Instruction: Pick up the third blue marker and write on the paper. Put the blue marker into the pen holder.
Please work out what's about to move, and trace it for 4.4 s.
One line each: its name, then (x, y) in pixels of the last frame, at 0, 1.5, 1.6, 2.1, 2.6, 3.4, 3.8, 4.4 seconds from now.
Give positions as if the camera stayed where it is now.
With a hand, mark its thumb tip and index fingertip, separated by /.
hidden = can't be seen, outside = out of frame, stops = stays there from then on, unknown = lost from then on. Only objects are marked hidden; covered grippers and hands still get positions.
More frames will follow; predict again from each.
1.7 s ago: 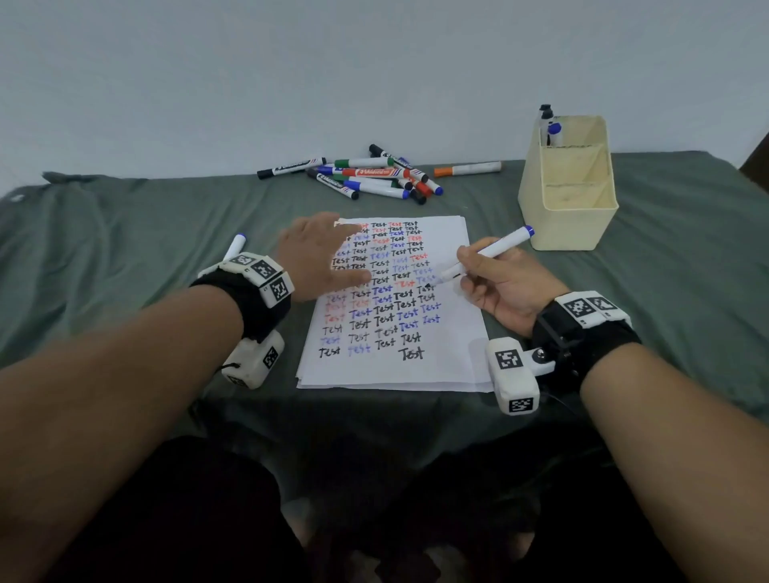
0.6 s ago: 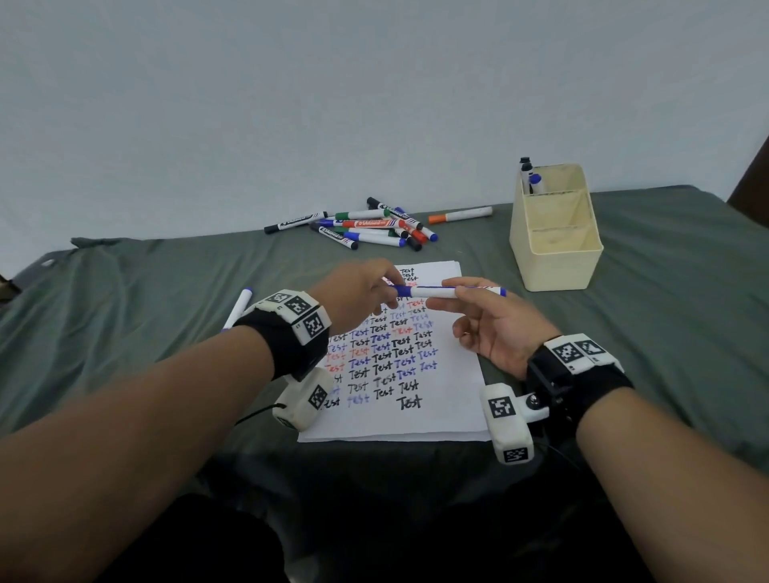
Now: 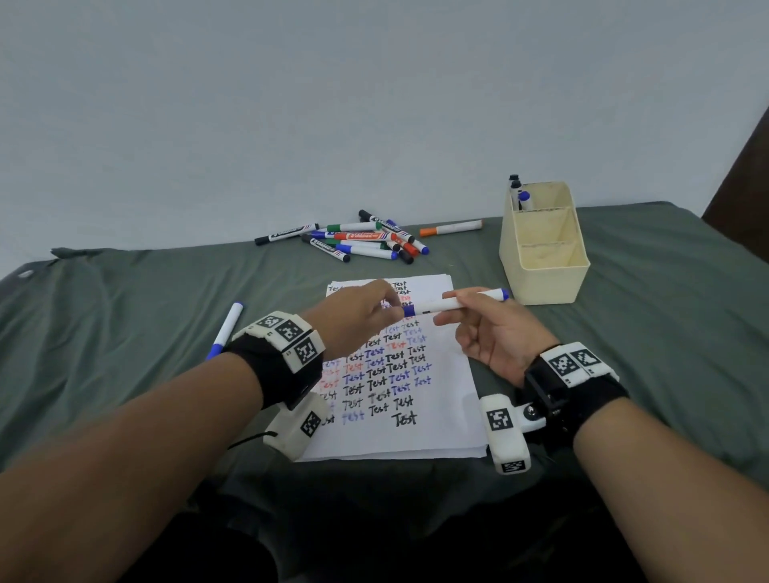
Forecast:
white marker with blue end: (459, 302) (529, 185) stops
blue marker cap: (407, 310) hidden (529, 178) stops
blue-labelled whiteboard marker: (406, 237) (406, 237) (406, 237) (406, 237) (406, 237) (419, 236) (413, 233) (400, 256)
left hand: (398, 306)/(396, 306) (373, 353)/(352, 304) (374, 354)/(351, 304) (372, 298)/(344, 286) (388, 207)/(395, 212) (402, 226)/(405, 225) (388, 226)/(393, 226) (386, 252)/(390, 254)
right hand: (456, 291)/(445, 297) (463, 198)/(467, 162) (427, 242)/(426, 207) (403, 300)/(426, 265) (405, 299)/(430, 268) (404, 296)/(430, 270) (421, 266)/(439, 226) (411, 264)/(416, 268)

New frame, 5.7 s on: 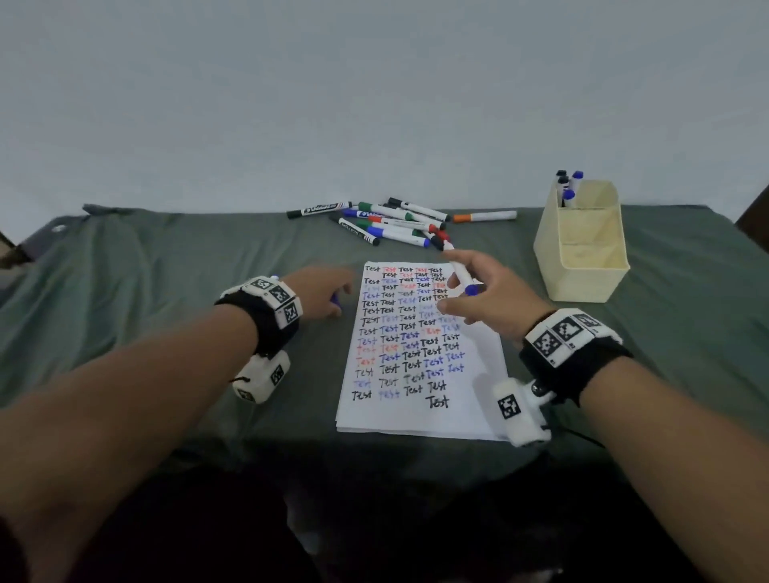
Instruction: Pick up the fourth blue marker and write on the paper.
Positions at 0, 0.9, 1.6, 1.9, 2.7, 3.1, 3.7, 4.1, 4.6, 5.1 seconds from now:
blue-labelled whiteboard marker: (465, 279) (505, 307) (490, 334) (490, 337) (489, 338) (481, 308) (459, 327) (456, 336) (459, 328) (461, 331)
left hand: (339, 310)/(347, 293) (411, 381)/(423, 318) (414, 383)/(424, 319) (415, 382)/(425, 318) (415, 382)/(425, 319) (417, 383)/(426, 318) stops
right hand: (436, 303)/(440, 256) (484, 309)/(494, 306) (461, 348)/(474, 343) (461, 351)/(474, 347) (461, 351)/(475, 346) (453, 317)/(459, 319) (436, 365)/(434, 349) (436, 372)/(437, 360) (436, 364)/(435, 352) (443, 366)/(441, 354)

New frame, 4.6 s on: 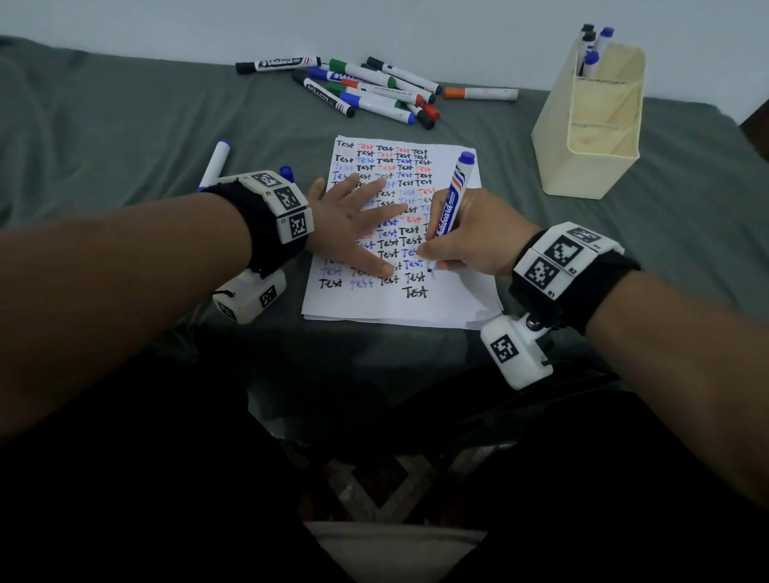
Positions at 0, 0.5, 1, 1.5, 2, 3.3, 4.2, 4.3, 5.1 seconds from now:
blue-labelled whiteboard marker: (451, 208) (453, 211) (456, 210) (456, 212) (458, 212) (506, 136) (469, 171) stops
blue marker cap: (286, 174) (286, 174) (286, 174) (286, 174) (286, 174) (286, 174) hidden hidden (407, 159)
left hand: (400, 272)/(405, 206) (400, 272)/(405, 206) (399, 272)/(406, 206) (398, 272)/(405, 205) (399, 272)/(406, 206) (397, 273)/(404, 203) (302, 186)/(319, 158) (295, 179)/(304, 172) (394, 156)/(403, 157)
right hand: (417, 252)/(418, 238) (425, 254)/(425, 240) (432, 255)/(423, 237) (434, 255)/(431, 241) (444, 257)/(440, 245) (459, 128)/(472, 140) (465, 170)/(464, 164) (463, 171)/(464, 164) (457, 173)/(456, 165)

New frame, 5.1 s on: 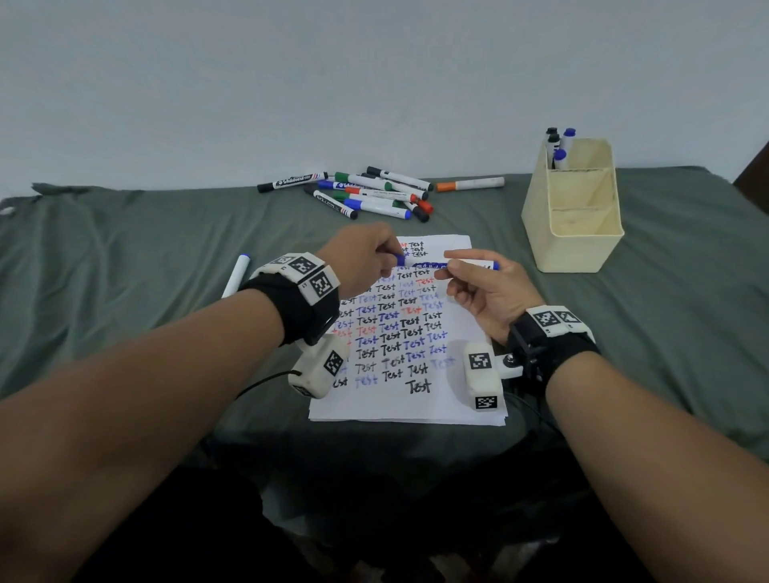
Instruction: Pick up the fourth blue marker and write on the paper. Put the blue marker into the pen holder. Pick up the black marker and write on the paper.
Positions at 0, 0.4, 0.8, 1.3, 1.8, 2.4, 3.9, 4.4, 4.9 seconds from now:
blue-labelled whiteboard marker: (454, 264) (452, 259) (456, 253) (605, 145) (626, 205) (630, 217) stops
blue marker cap: (400, 260) (401, 247) (460, 200) (637, 87) (640, 182) (654, 191) stops
black whiteboard marker: (333, 203) (333, 203) (333, 203) (333, 203) (333, 203) (333, 203) (342, 220) (466, 250) (455, 253)
left hand: (389, 256)/(398, 257) (414, 261)/(402, 231) (410, 320)/(390, 263) (411, 321)/(391, 265) (411, 319)/(394, 263) (414, 314)/(395, 263) (339, 220)/(340, 216) (457, 254)/(448, 252) (435, 254)/(430, 248)
right hand: (448, 266)/(447, 259) (453, 265)/(454, 252) (454, 266)/(460, 245) (593, 159)/(607, 126) (618, 214)/(624, 210) (474, 235)/(488, 182) (451, 278)/(465, 240) (463, 259)/(472, 259) (468, 258)/(480, 263)

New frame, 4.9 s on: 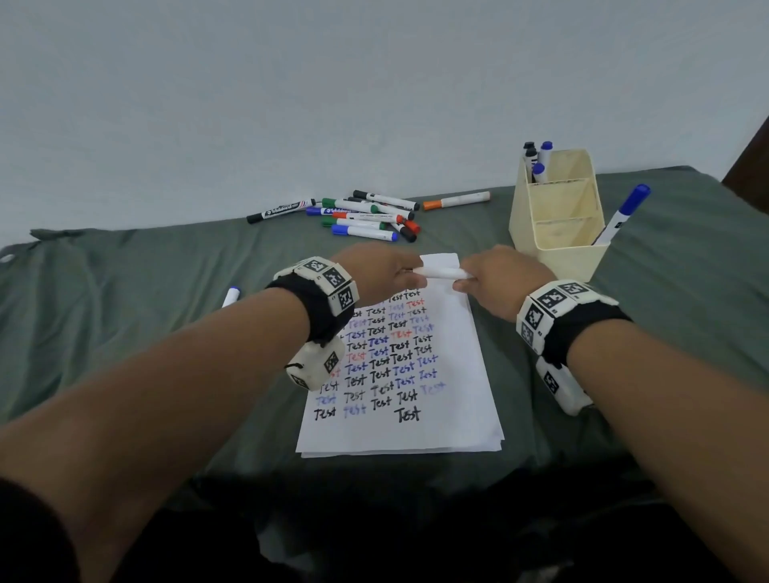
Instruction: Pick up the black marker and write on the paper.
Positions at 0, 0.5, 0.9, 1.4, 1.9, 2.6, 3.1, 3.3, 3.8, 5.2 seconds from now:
black whiteboard marker: (442, 273) (434, 265) (436, 265) (439, 256) (452, 273) (449, 279) (451, 280) (452, 276) (448, 269) (452, 342)
black marker cap: hidden (289, 267) (283, 287) (276, 293) stops
white paper sheets with Test writing: (399, 351) (399, 351) (399, 351) (397, 346) (400, 349) (397, 331) (395, 319) stops
left hand: (421, 275)/(417, 268) (283, 275)/(286, 265) (287, 294)/(296, 273) (400, 436)/(420, 391) (403, 451)/(417, 408) (401, 423)/(413, 389) (398, 405)/(412, 371) (394, 388)/(400, 348) (366, 369)/(349, 299) (372, 375)/(352, 301)
right hand: (455, 277)/(469, 281) (457, 275)/(474, 281) (456, 276)/(473, 282) (464, 267)/(490, 279) (475, 280)/(499, 295) (471, 284)/(496, 299) (470, 285)/(492, 299) (472, 283)/(469, 279) (469, 242)/(459, 253) (432, 341)/(447, 335)

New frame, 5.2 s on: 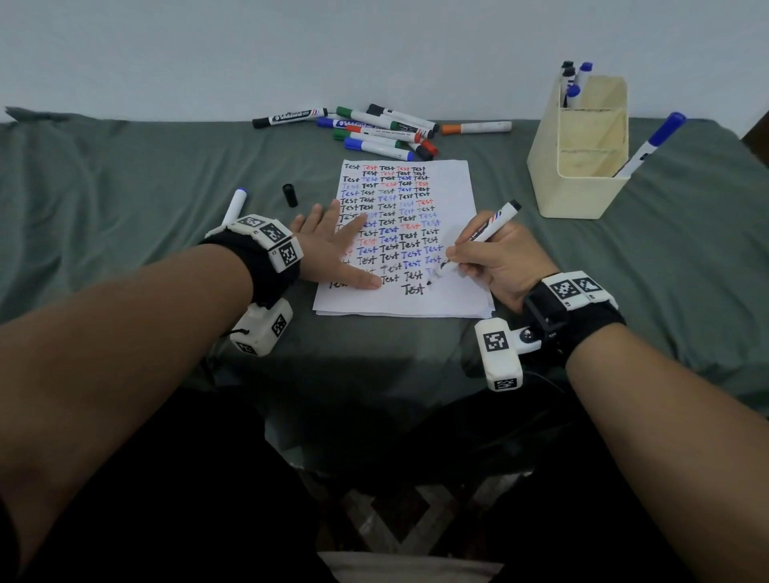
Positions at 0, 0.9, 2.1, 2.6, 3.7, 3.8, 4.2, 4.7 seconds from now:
black whiteboard marker: (477, 240) (482, 240) (491, 236) (492, 237) (470, 217) stops
black marker cap: (290, 195) (290, 195) (290, 195) (290, 195) (342, 199) (369, 199) (407, 200) (420, 205)
left hand: (384, 281)/(364, 215) (384, 282)/(364, 216) (384, 282)/(364, 216) (382, 282)/(363, 216) (333, 189)/(336, 193) (360, 188)/(362, 196) (393, 188)/(399, 200) (409, 193)/(413, 207)
right hand: (445, 255)/(463, 247) (449, 253)/(469, 247) (461, 248)/(485, 241) (462, 251)/(487, 243) (465, 222)/(463, 211) (466, 222)/(461, 211) stops

